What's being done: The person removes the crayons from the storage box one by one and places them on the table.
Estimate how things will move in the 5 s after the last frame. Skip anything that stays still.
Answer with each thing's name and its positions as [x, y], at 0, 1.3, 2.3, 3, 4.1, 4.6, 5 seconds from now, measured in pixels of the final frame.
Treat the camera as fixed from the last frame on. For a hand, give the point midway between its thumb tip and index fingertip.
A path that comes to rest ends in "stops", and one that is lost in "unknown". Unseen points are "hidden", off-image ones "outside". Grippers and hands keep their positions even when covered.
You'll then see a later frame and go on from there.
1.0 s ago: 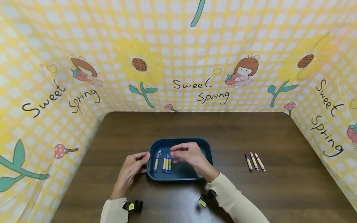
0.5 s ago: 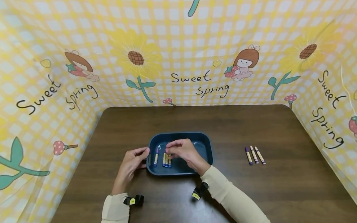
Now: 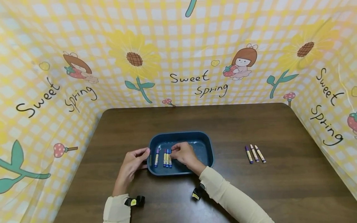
blue crayon: [170, 159] [171, 157] [173, 157] [180, 149] [219, 141] [240, 143] [252, 143]
right hand: [165, 152] [165, 157] [166, 155] [174, 147] [213, 140] [232, 140] [245, 140]

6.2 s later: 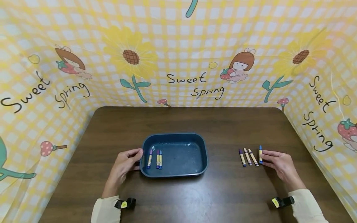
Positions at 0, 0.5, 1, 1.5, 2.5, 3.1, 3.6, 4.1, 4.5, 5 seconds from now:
right hand: [252, 152] [251, 155] [251, 156] [252, 154] [218, 137] [191, 137] [166, 138] [151, 145] [150, 150] [154, 152]

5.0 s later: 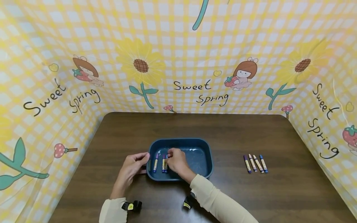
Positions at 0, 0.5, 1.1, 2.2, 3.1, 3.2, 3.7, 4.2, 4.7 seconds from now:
light blue crayon: [166, 164] [167, 161] [168, 160] [177, 156] [202, 147] [206, 146] [221, 146] [240, 148] [254, 150]
right hand: [160, 156] [163, 158] [162, 163] [170, 151] [195, 143] [199, 142] [215, 142] [233, 144] [247, 146]

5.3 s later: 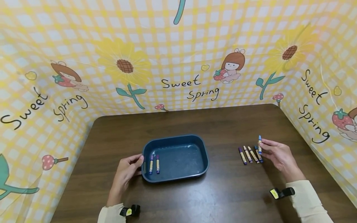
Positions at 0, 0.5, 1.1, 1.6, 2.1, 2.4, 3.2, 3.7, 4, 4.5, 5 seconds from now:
light blue crayon: [260, 146] [264, 150] [262, 154] stops
right hand: [252, 141] [255, 146] [254, 150] [254, 150] [254, 152] [255, 148] [225, 139] [215, 137] [210, 138] [201, 139] [186, 141]

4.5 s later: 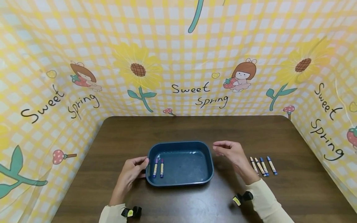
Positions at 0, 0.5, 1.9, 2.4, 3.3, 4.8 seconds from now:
purple crayon: [162, 168] [162, 168] [162, 168] [162, 168] [162, 168] [170, 162]
right hand: [207, 145] [193, 146] [158, 156] [157, 157] [156, 163] [162, 157]

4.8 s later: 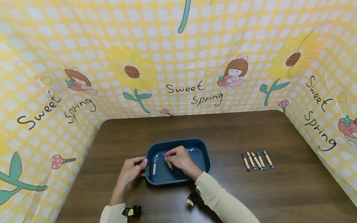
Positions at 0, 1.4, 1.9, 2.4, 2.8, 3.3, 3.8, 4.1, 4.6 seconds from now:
purple crayon: [168, 161] [204, 147] [224, 148] [242, 149] [254, 149] [266, 149] [273, 155] stops
right hand: [159, 157] [198, 142] [217, 142] [235, 143] [246, 144] [257, 144] [263, 150] [262, 154] [264, 155]

